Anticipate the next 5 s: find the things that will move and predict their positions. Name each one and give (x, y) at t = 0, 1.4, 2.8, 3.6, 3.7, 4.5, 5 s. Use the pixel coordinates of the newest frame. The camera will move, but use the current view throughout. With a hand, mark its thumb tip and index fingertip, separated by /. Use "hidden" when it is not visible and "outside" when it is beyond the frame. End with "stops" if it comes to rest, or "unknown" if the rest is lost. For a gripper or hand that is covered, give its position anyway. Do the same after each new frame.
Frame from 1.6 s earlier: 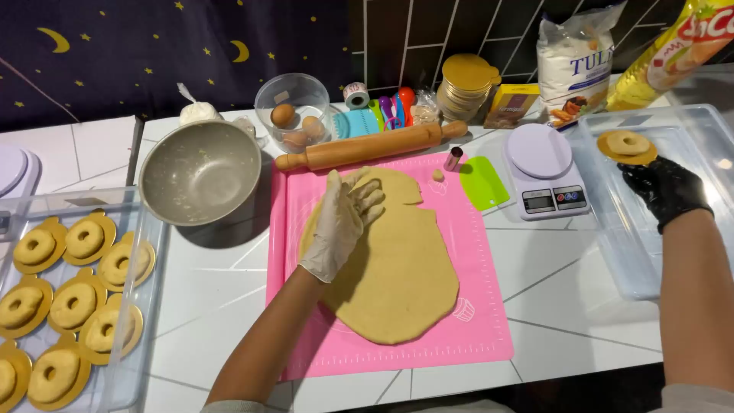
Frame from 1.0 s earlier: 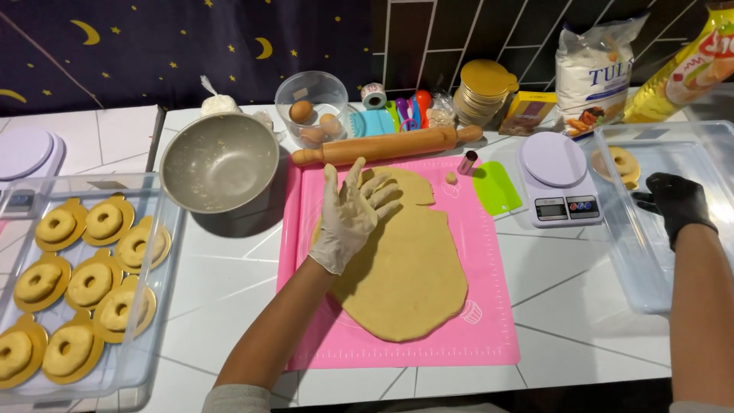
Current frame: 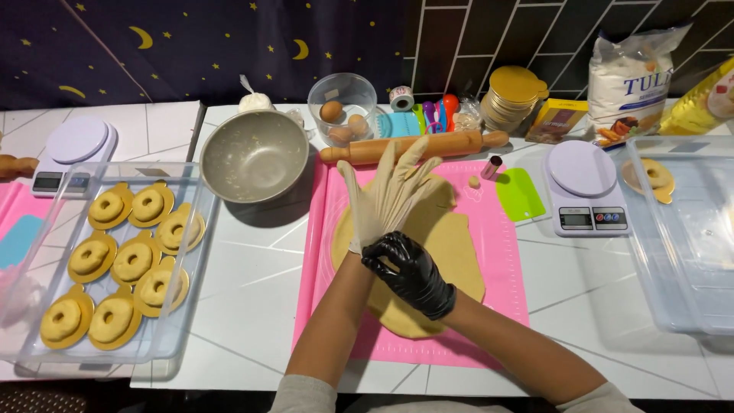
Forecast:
left hand: (340, 166)/(398, 136) (375, 139)/(432, 130) (404, 162)/(413, 131) (406, 180)/(419, 182) (418, 174)/(437, 153) (397, 183)/(412, 166) (419, 159)/(424, 130)
right hand: (364, 254)/(366, 244) (401, 201)/(402, 188) (426, 183)/(428, 192) (444, 172)/(451, 172) (447, 177)/(451, 172) (425, 189)/(434, 175) (444, 188)/(450, 185)

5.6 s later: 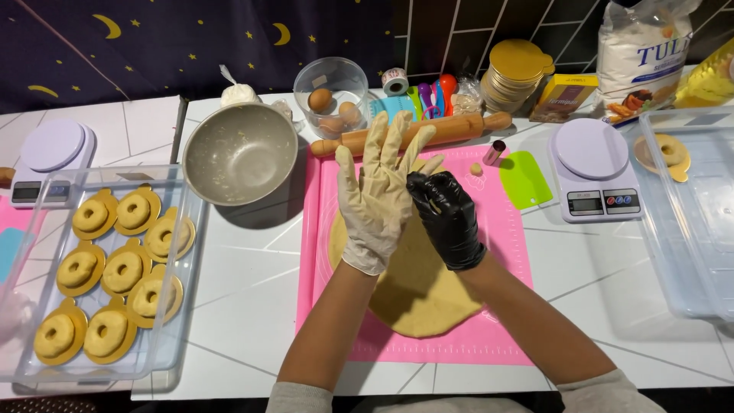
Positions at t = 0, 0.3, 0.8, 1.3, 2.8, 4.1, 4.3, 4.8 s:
green plastic dough scraper: (525, 180) (525, 180) (525, 180) (525, 180) (502, 194) (477, 200) (464, 200) (461, 196)
left hand: (339, 153)/(381, 113) (323, 149)/(365, 108) (326, 152)/(370, 110) (329, 151)/(371, 115) (469, 262)/(470, 227) (439, 230)/(431, 191) stops
right hand: (411, 185)/(411, 173) (396, 199)/(401, 180) (403, 191)/(410, 176) (374, 238)/(372, 230) (505, 193)/(524, 170) (480, 216)/(485, 188) (468, 207)/(476, 174) (463, 205)/(471, 159)

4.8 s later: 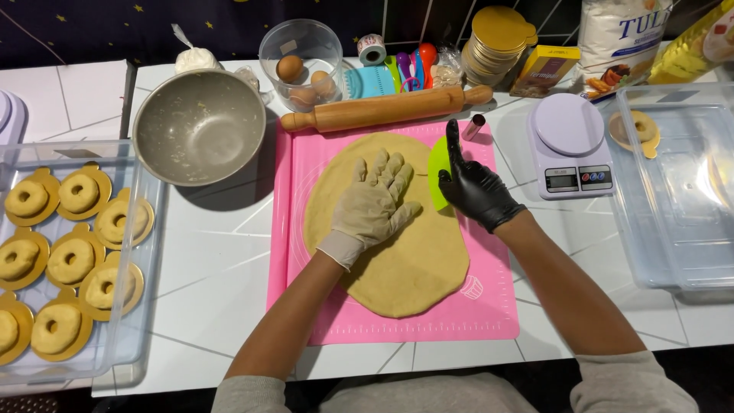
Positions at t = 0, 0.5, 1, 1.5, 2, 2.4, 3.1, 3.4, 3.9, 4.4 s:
green plastic dough scraper: (440, 174) (433, 171) (428, 167) (423, 174) (432, 203) (449, 247) (442, 223) (426, 172) (425, 160) (411, 155)
left hand: (420, 210)/(409, 169) (420, 210)/(409, 169) (419, 210)/(409, 169) (415, 203)/(409, 169) (414, 203)/(408, 169) (415, 206)/(409, 169) (414, 204)/(407, 168) (414, 205)/(407, 170) (411, 199)/(400, 162) (337, 146)/(355, 146)
right hand: (442, 184)/(451, 136) (436, 175)/(443, 124) (428, 167)/(437, 126) (425, 176)/(426, 138) (435, 205)/(432, 164) (454, 250)/(450, 211) (441, 222)/(449, 185) (425, 173)/(438, 136) (422, 157)/(439, 119) (425, 157)/(423, 128)

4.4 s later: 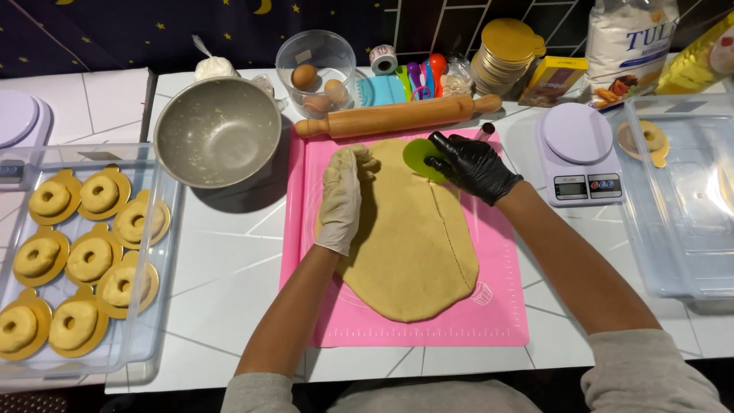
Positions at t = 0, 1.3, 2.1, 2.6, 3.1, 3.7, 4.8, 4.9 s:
green plastic dough scraper: (423, 159) (413, 171) (497, 180) (488, 171) (502, 180) stops
cut strip of dough: (456, 232) (456, 232) (456, 232) (456, 232) (460, 232) (471, 249) (473, 255) (473, 255)
left hand: (351, 150)/(369, 150) (362, 152)/(374, 153) (365, 152)/(379, 154) (395, 170)/(395, 168) (396, 170)/(398, 174) stops
right hand: (436, 162)/(435, 134) (429, 176)/(418, 154) (496, 177)/(503, 149) (478, 191)/(480, 175) (446, 205)/(446, 185) (483, 257)/(481, 250) (612, 201)/(608, 188) (606, 216)/(595, 183)

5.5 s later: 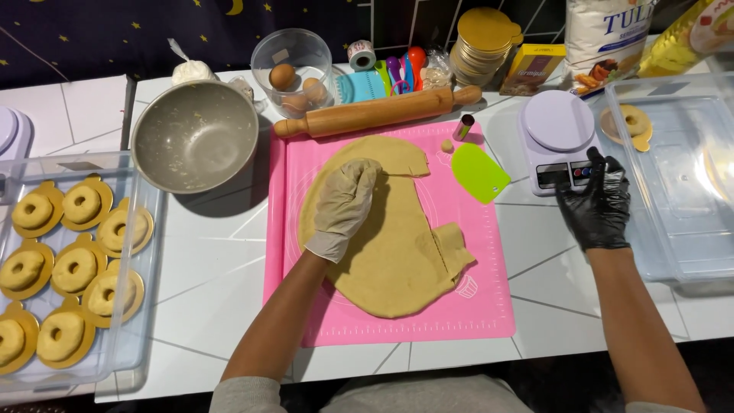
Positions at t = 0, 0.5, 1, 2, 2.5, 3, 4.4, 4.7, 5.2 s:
cut strip of dough: (453, 250) (453, 250) (453, 251) (542, 116) (553, 110) (553, 110) (534, 126) (465, 217) (456, 215)
lavender digital kitchen scale: (562, 141) (544, 139) stops
left hand: (370, 167)/(378, 175) (368, 168)/(378, 174) (372, 170)/(376, 175) (367, 168)/(375, 176) (367, 168)/(374, 178) (368, 164)/(371, 182) (369, 167)/(376, 180) (378, 174)/(378, 167) (438, 227)/(442, 195)
right hand: (561, 182)/(593, 152) (510, 184)/(572, 139) (444, 238)/(445, 215) (556, 95)/(557, 89) (617, 115)/(619, 104) (585, 149)/(586, 130) (547, 120)/(545, 103) (458, 205)/(444, 178) (466, 184)/(483, 137)

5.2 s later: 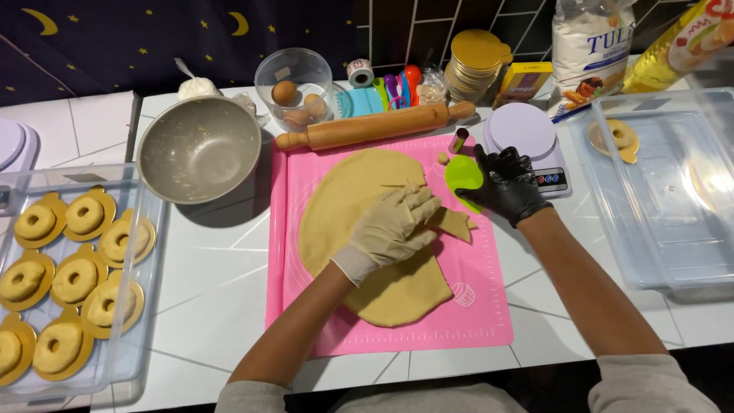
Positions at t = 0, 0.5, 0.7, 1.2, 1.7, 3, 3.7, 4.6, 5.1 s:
green plastic dough scraper: (464, 182) (468, 191) (469, 190) (468, 194) (467, 194) (468, 200) stops
left hand: (436, 235)/(439, 204) (459, 229)/(450, 208) (461, 230)/(450, 205) (455, 244)/(452, 200) (453, 237)/(447, 206) (452, 238)/(444, 203) (455, 238)/(445, 205) (459, 246)/(450, 185) (458, 243)/(447, 183)
right hand: (462, 194)/(478, 149) (480, 170)/(472, 157) (491, 177)/(478, 159) (472, 177)/(472, 156) (490, 198)/(498, 188) (492, 217)/(500, 214) (495, 236)/(485, 213) (492, 231)/(494, 217) (484, 209)/(485, 200)

